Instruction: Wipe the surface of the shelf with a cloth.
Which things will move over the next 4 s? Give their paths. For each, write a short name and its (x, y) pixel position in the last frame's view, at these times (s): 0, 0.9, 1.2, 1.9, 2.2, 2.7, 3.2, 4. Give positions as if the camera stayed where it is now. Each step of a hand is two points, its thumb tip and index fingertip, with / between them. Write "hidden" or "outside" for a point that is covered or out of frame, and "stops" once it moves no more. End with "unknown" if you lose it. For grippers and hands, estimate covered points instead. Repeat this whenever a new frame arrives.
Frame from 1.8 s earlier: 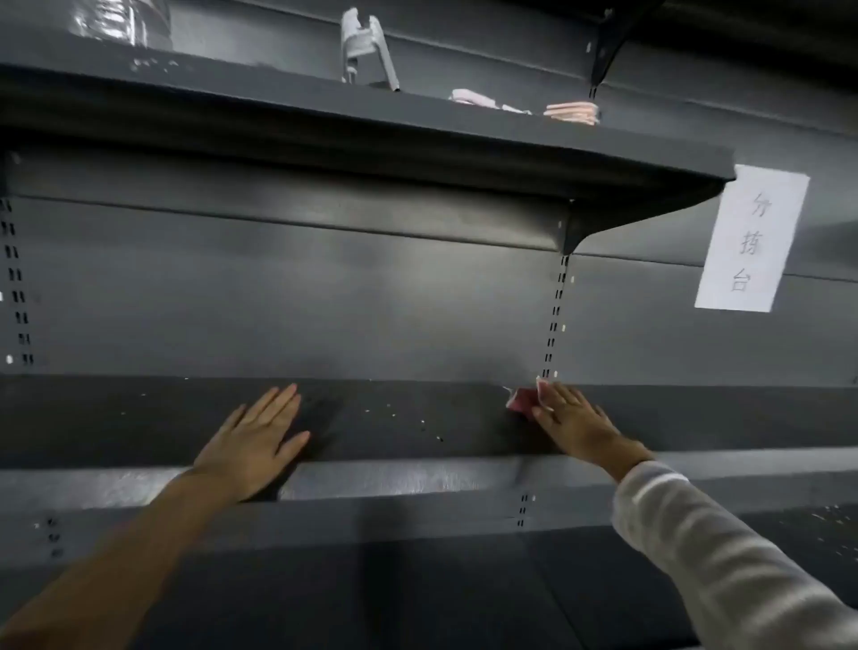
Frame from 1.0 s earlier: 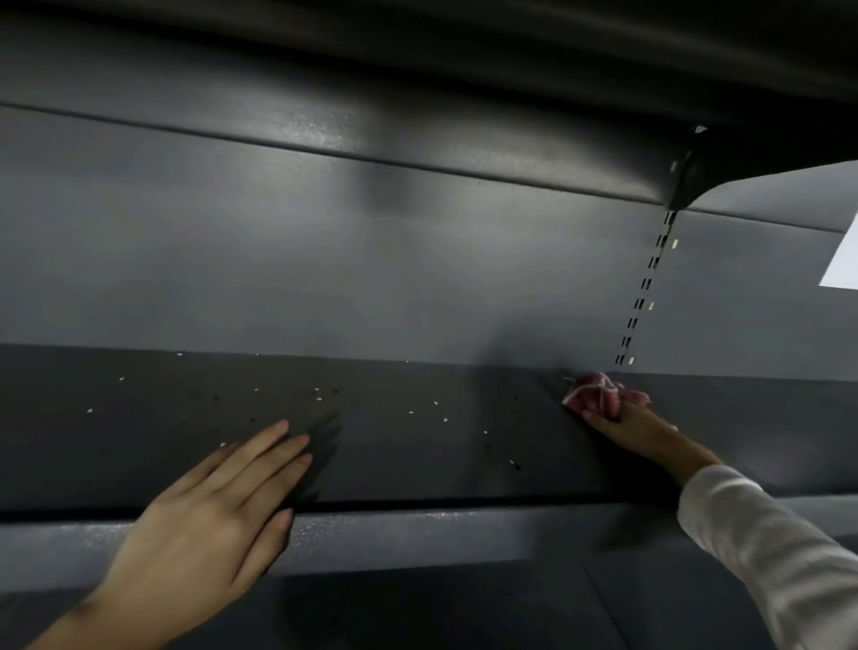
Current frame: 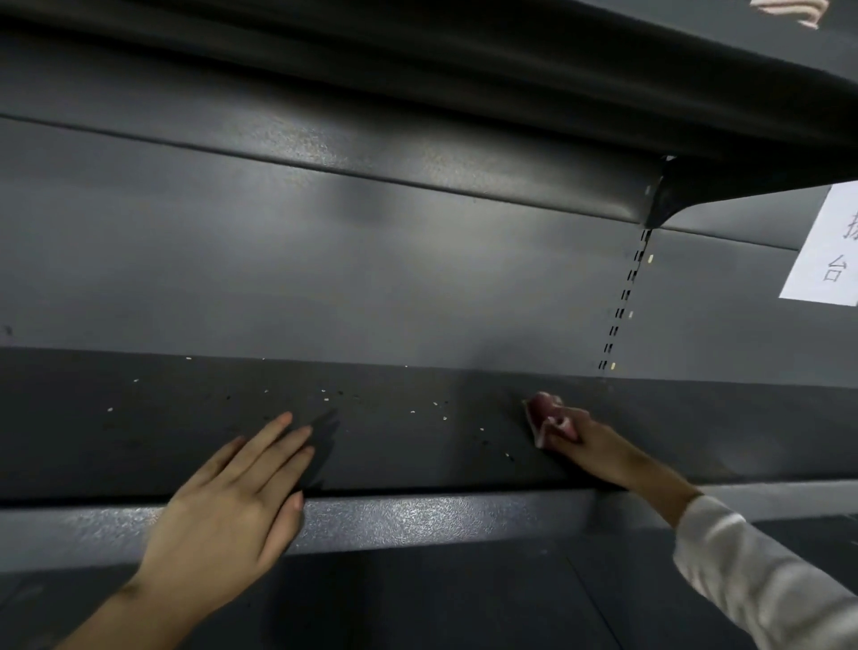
pink cloth with white trim: (550, 420) (485, 377) (326, 389) (385, 411) (303, 373) (469, 367) (360, 374) (290, 389)
small crumbs and dirt debris: (440, 417) (440, 417) (263, 418) (270, 415) (209, 416) stops
left hand: (309, 473)/(305, 465) (192, 461)/(196, 461) (186, 489)/(188, 474) (138, 510)/(156, 487) (135, 496)/(151, 488) (147, 494)/(168, 487) (143, 493)/(161, 486) (135, 492)/(148, 484)
right hand: (543, 436)/(543, 410) (477, 387)/(486, 391) (339, 383)/(342, 408) (373, 423)/(380, 408) (322, 384)/(328, 388) (457, 378)/(461, 387) (382, 376)/(366, 381) (309, 386)/(296, 375)

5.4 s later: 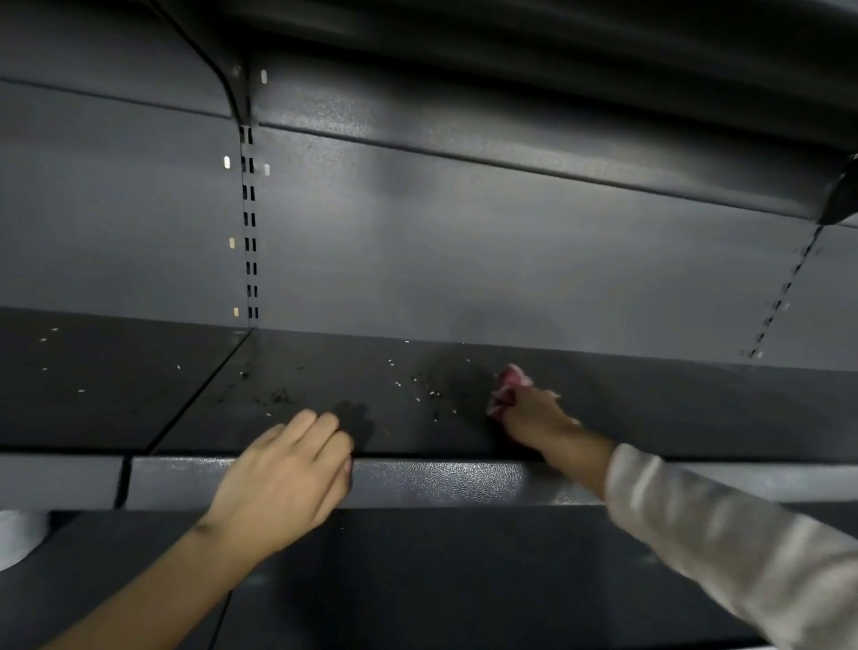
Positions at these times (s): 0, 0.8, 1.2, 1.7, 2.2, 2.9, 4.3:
pink cloth with white trim: (509, 390) (530, 352) (400, 371) (439, 339) (406, 362) (444, 386) (502, 341)
small crumbs and dirt debris: (425, 393) (361, 389) (363, 393) (362, 403) (362, 403) (359, 409) (325, 410)
left hand: (341, 451)/(327, 459) (317, 453)/(303, 461) (317, 453)/(301, 461) (315, 462)/(303, 467) (311, 459)/(298, 469) (232, 440)/(212, 455) (216, 429)/(212, 447)
right hand: (493, 410)/(491, 403) (521, 361)/(526, 370) (416, 374)/(402, 383) (448, 338)/(440, 343) (423, 363)/(410, 363) (441, 399)/(459, 404) (503, 346)/(506, 351)

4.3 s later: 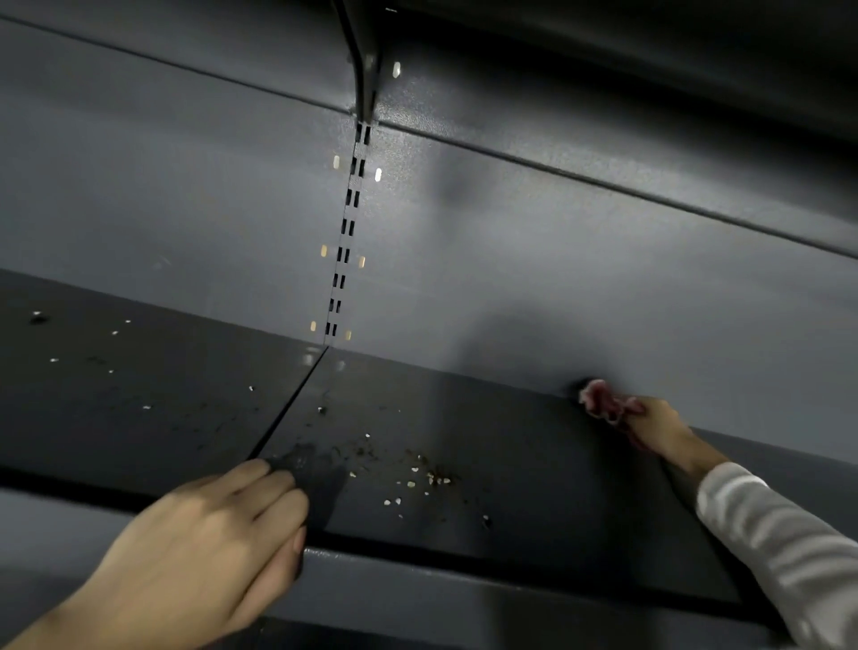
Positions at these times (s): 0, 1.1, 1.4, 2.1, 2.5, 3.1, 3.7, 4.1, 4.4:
pink cloth with white trim: (606, 402) (499, 402) (535, 379) (509, 384) (520, 397) (369, 427) (486, 444) (278, 397) (305, 348)
small crumbs and dirt debris: (422, 481) (422, 481) (422, 481) (422, 481) (422, 481) (316, 460) (244, 465) (205, 402) (127, 411)
left hand: (299, 498)/(287, 513) (310, 520)/(277, 540) (314, 529)/(282, 544) (313, 527)/(282, 544) (288, 522)/(257, 539) (132, 493)/(115, 510) (71, 520)/(120, 478) (1, 517)/(72, 477) outside/(25, 455)
right hand: (610, 409)/(609, 414) (521, 402)/(500, 406) (557, 381)/(545, 388) (522, 387)/(519, 400) (542, 420)/(514, 416) (359, 441)/(364, 430) (463, 466)/(475, 465) (261, 413)/(286, 397) (290, 359)/(317, 367)

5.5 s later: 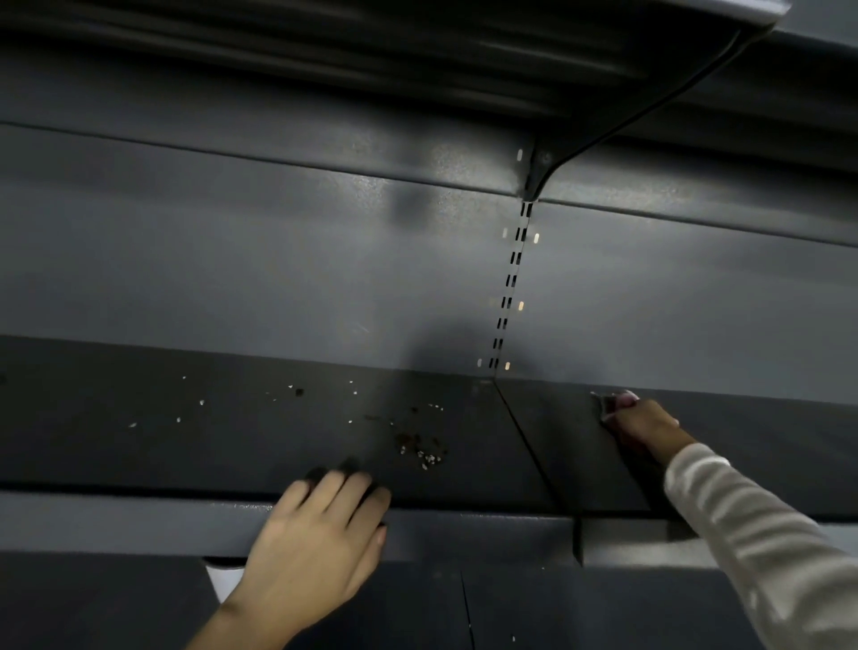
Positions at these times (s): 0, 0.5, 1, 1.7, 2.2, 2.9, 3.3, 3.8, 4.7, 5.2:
pink cloth with white trim: (617, 406) (378, 406) (457, 425) (473, 387) (244, 394) (390, 414) (172, 388) (203, 417) (240, 376) (44, 366)
small crumbs and dirt debris: (421, 453) (421, 453) (429, 450) (325, 441) (325, 441) (325, 441) (325, 441) (248, 437) (96, 440) (96, 440)
left hand: (379, 519)/(373, 494) (336, 521)/(341, 498) (256, 504)/(270, 490) (213, 509)/(220, 486) (217, 509)/(225, 485) (115, 513)/(146, 497) outside/(52, 492) outside/(13, 481) outside outside
right hand: (599, 418)/(604, 424) (398, 416)/(397, 423) (440, 442)/(444, 430) (460, 387)/(472, 404) (271, 400)/(271, 408) (385, 430)/(393, 430) (195, 397)/(211, 406) (201, 434)/(179, 430) (221, 377)/(252, 389) (73, 374)/(39, 392)

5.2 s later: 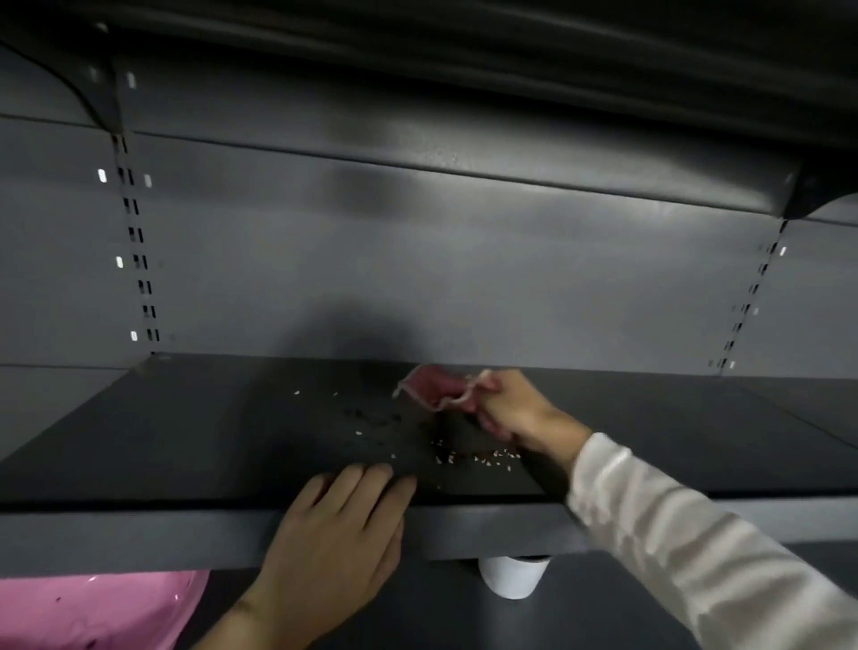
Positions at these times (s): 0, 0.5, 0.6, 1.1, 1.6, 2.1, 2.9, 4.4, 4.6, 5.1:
pink cloth with white trim: (449, 390) (437, 371) (398, 380) (555, 399) (400, 411) (500, 427) (619, 414) (294, 387) (432, 401) (325, 422)
small crumbs and dirt debris: (480, 457) (480, 457) (480, 457) (480, 457) (343, 437) (147, 479) (147, 479) (147, 479) (147, 479) (266, 452)
left hand: (399, 497)/(402, 479) (380, 505)/(381, 502) (382, 506)/(381, 503) (331, 506)/(320, 513) (217, 522)/(235, 496) (212, 528)/(236, 500) (219, 514)/(238, 487) (196, 503)/(220, 491) (148, 520)/(175, 491) (20, 549)/(68, 500)
right hand: (472, 396)/(462, 415) (442, 375)/(438, 381) (411, 386)/(398, 396) (543, 400)/(555, 411) (406, 413)/(413, 408) (507, 440)/(521, 445) (615, 427)/(621, 440) (329, 386)/(307, 387) (431, 395)/(442, 410) (313, 443)/(325, 432)

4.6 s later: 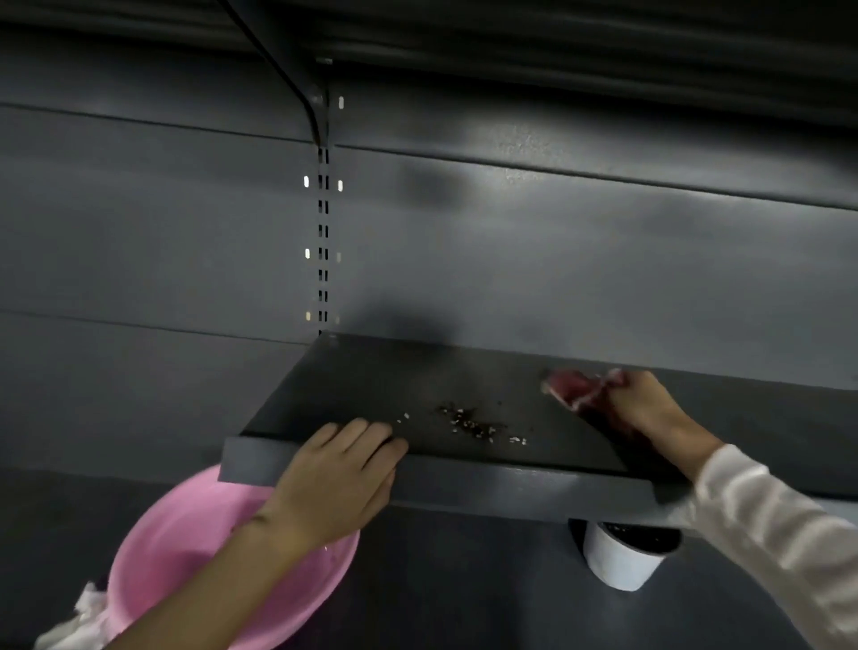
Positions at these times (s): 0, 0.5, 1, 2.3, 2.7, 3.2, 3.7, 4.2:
pink cloth with white trim: (583, 389) (495, 399) (504, 368) (373, 380) (529, 393) (399, 393) (439, 387) (405, 354)
small crumbs and dirt debris: (473, 425) (457, 419) (433, 439) stops
left hand: (391, 460)/(393, 442) (309, 470)/(334, 438) (313, 459)/(329, 446) (316, 462)/(325, 432) (285, 457)/(305, 440) (260, 457)/(285, 446) stops
right hand: (586, 383)/(590, 398) (490, 415)/(490, 408) (505, 364)/(518, 386) (410, 368)/(378, 374) (526, 402)/(532, 392) (406, 402)/(409, 384) (445, 399)/(454, 387) (432, 372)/(433, 376)

